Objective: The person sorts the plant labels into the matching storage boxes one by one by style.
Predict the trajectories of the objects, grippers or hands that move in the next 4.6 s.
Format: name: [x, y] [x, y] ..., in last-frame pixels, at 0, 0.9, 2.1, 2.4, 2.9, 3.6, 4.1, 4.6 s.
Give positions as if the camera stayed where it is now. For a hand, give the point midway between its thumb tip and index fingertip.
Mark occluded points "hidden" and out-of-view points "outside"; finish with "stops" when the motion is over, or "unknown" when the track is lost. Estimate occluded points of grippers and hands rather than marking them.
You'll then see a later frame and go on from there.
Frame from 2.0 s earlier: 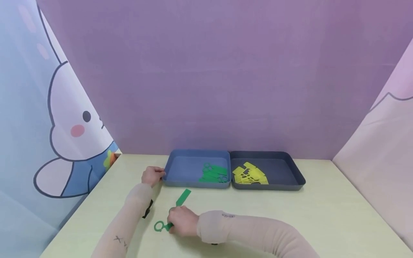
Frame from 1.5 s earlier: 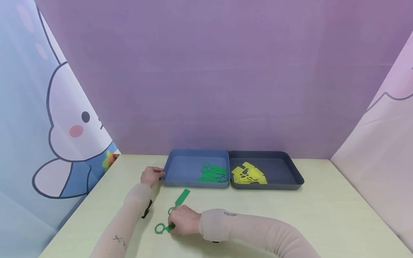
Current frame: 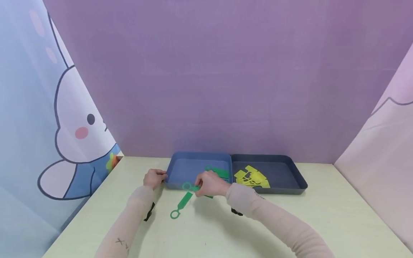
green ring plant label: [196, 189] [198, 171] [203, 172] [203, 172] [203, 172] [203, 172] hidden hidden
right hand: [193, 192] [194, 174] [198, 177] [199, 177] [199, 178] [200, 177] [197, 173] [191, 182]

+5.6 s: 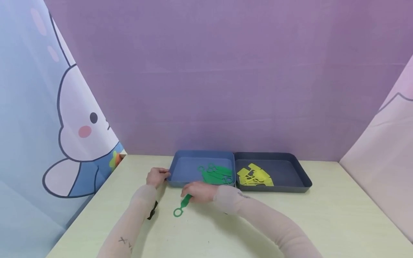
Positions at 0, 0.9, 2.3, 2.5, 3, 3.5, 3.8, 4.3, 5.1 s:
green ring plant label: [185, 203] [184, 203] [188, 204] [189, 206] [193, 197] [195, 181] [195, 174] [200, 171] [201, 175]
right hand: [184, 200] [185, 204] [190, 207] [191, 208] [193, 201] [194, 185] [194, 178] [199, 177] [200, 181]

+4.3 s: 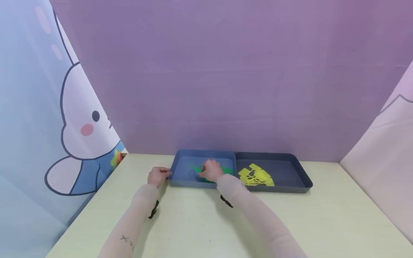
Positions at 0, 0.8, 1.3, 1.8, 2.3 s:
right hand: [200, 176] [201, 180] [199, 181] [200, 180] [210, 175]

